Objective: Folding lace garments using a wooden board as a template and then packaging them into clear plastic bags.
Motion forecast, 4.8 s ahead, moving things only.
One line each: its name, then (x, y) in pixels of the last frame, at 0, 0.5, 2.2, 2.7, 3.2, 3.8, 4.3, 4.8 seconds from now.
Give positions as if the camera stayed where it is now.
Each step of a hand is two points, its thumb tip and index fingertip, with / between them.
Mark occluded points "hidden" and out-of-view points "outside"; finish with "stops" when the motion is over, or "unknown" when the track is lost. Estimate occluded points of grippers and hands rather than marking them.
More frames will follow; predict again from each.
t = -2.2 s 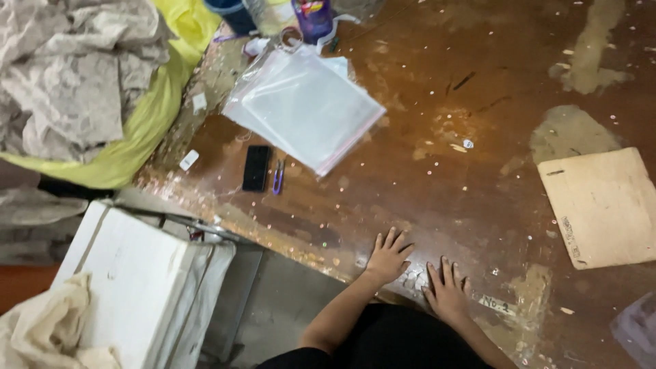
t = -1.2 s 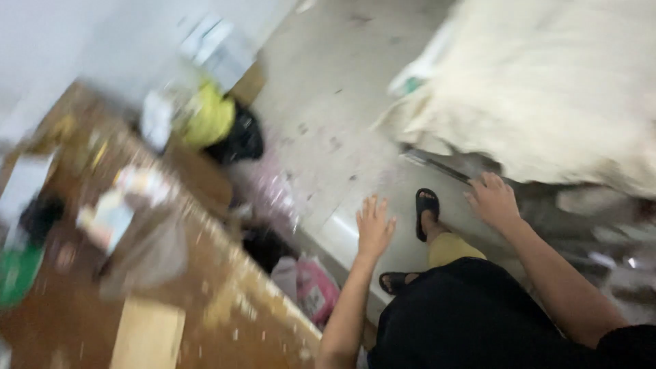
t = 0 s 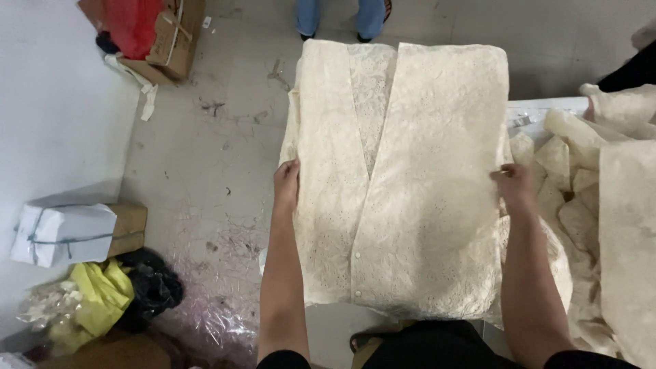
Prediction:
cream lace garment: (400, 174) (401, 177) outside outside outside outside outside outside
left hand: (295, 161)/(302, 163) (324, 170)/(317, 170) outside outside outside outside outside outside
right hand: (493, 175)/(499, 172) (489, 165)/(502, 162) outside unknown

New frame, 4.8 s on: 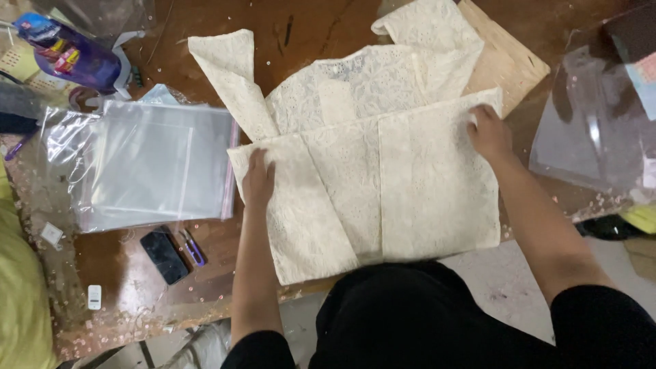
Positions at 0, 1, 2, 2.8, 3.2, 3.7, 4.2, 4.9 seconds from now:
cream lace garment: (364, 159) (364, 151) (363, 153) (359, 166) (356, 180) (358, 178) (380, 183) (374, 155)
wooden template board: (505, 59) (506, 44) (589, 20) (351, 100) (353, 94) (373, 60) stops
left hand: (273, 163)/(265, 152) (350, 180)/(332, 159) (388, 204)/(388, 186) (318, 136)/(302, 125) (290, 216)/(279, 208) (270, 266)/(256, 262) (349, 260)/(339, 229) (303, 242)/(284, 226)
right hand: (471, 125)/(471, 112) (493, 73)/(499, 58) (578, 78)/(583, 87) (368, 120)/(372, 102) (344, 166)/(339, 149) (326, 162)/(327, 153) (336, 168)/(341, 158) (263, 162)/(262, 153)

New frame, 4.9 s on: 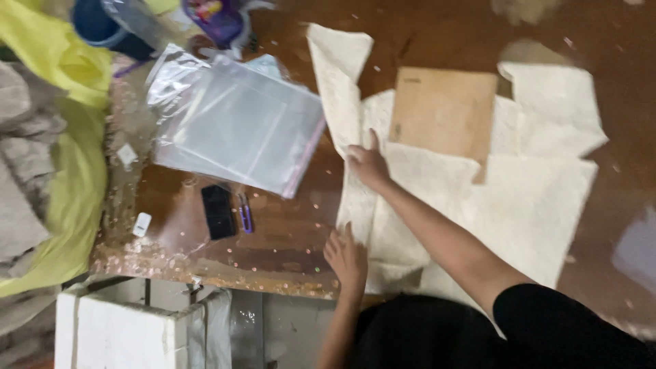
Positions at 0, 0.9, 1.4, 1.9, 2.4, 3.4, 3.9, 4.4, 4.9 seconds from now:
cream lace garment: (461, 190) (478, 204) (483, 228) (491, 251) (481, 221) (478, 189) (489, 201) (491, 217) (487, 210)
left hand: (360, 247)/(348, 225) (429, 284)/(428, 261) (400, 321)/(387, 291) (392, 311)/(405, 302) (427, 309)/(433, 290) (417, 285)/(422, 269) (433, 296)/(436, 275) (408, 292)/(410, 281) (484, 261)/(485, 252)
right hand: (350, 158)/(350, 149) (433, 237)/(443, 226) (421, 297)/(425, 282) (445, 305)/(439, 289) (439, 301)/(437, 292) (559, 196)/(550, 185) (611, 225)/(624, 213) (455, 318)/(446, 303) (580, 233)/(594, 226)

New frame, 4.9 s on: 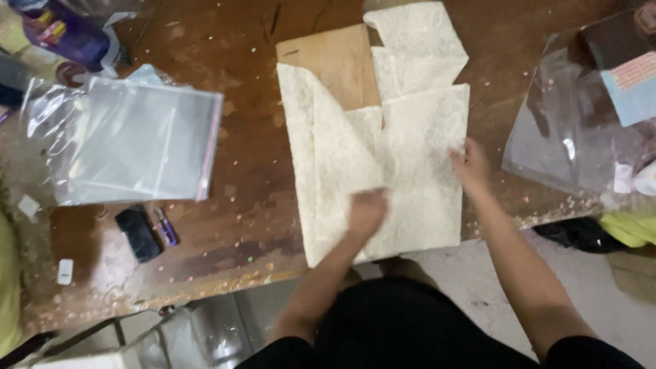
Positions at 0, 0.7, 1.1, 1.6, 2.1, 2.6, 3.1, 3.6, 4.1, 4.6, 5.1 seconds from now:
cream lace garment: (379, 154) (358, 143) (352, 143) (338, 145) (315, 156) (315, 156) (317, 166) (309, 155) (299, 142) (323, 141) (318, 157)
left hand: (384, 201)/(383, 193) (323, 231)/(328, 224) (352, 215)/(351, 201) (361, 236)/(360, 238) (336, 251)/(335, 247) (352, 236)/(348, 224) (318, 239)/(309, 229) (221, 189)/(208, 176) (210, 172)/(186, 156) (380, 113)/(379, 95) (336, 148)/(322, 121)
right hand: (449, 149)/(463, 139) (296, 168)/(293, 152) (380, 122)/(404, 114) (392, 68)/(413, 48) (314, 220)/(309, 204) (353, 206)/(360, 181) (363, 232)/(363, 219) (344, 224)/(342, 208) (342, 220)/(341, 202) (348, 217)/(346, 201) (347, 223)/(344, 207)

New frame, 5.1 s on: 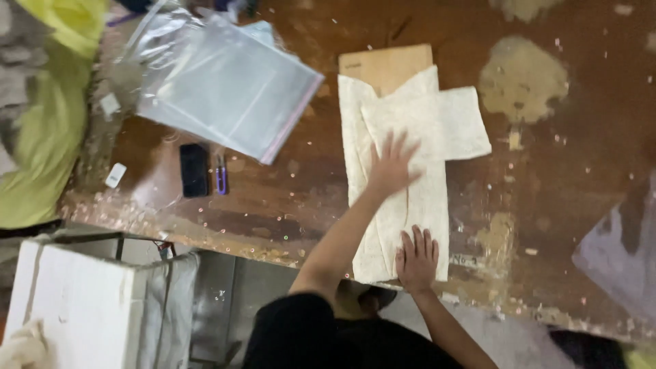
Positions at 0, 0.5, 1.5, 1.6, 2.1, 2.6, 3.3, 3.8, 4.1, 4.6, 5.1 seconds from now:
cream lace garment: (400, 174) (405, 181) (384, 126) (383, 128) (395, 163) (399, 180) (397, 185) (398, 179) (396, 176) (397, 193) (415, 223)
wooden template board: (386, 68) (383, 70) (376, 76) (377, 78) (408, 231) (405, 242) (405, 250) (426, 274) (498, 299) (526, 112) (526, 112)
left hand: (421, 173)/(419, 143) (381, 259)/(391, 241) (338, 104)/(329, 108) (341, 107)/(324, 109) (333, 193)/(337, 188) (357, 217)/(345, 212) (350, 206)/(339, 191) (420, 195)/(424, 181) (411, 202)/(417, 186) (352, 196)/(332, 180) (387, 222)/(368, 208)
right hand: (399, 249)/(403, 233) (417, 258)/(417, 238) (423, 114)/(433, 114) (417, 115)/(432, 120) (459, 166)/(452, 161) (456, 207)/(465, 200) (460, 233)/(470, 233) (436, 301)/(433, 301) (515, 348)/(515, 352) (446, 163)/(459, 161) (443, 200)/(473, 187)

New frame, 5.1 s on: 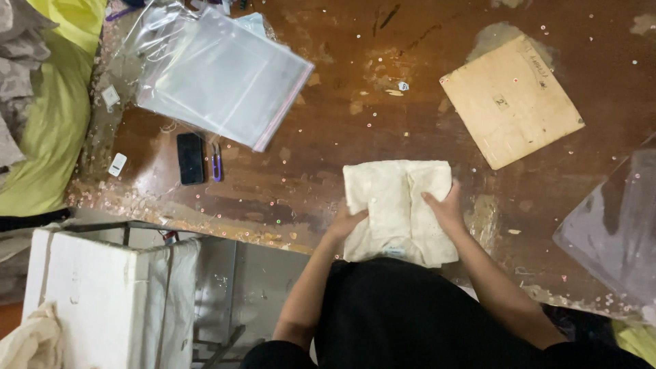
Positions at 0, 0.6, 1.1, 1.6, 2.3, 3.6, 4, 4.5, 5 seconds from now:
cream lace garment: (399, 211) (383, 182) (368, 169) (395, 185) (467, 248) (389, 199) (411, 210) (387, 199) (393, 202)
clear plastic bag: hidden hidden (236, 80) (317, 148) (365, 175) (394, 134) (401, 189) (382, 188) (388, 191)
left hand: (372, 210)/(356, 198) (374, 226)/(390, 218) (233, 115)/(227, 111) (348, 187)/(347, 184) (415, 211)/(422, 195) (345, 160)/(334, 142) (378, 222)/(377, 216) (421, 271)/(427, 265) (333, 197)/(328, 193)
right hand: (423, 189)/(454, 176) (374, 177)/(399, 163) (357, 162)/(384, 151) (388, 184)/(410, 170) (461, 242)/(485, 230) (382, 183)/(402, 168) (399, 198)/(415, 184) (373, 198)/(394, 175) (381, 198)/(403, 175)

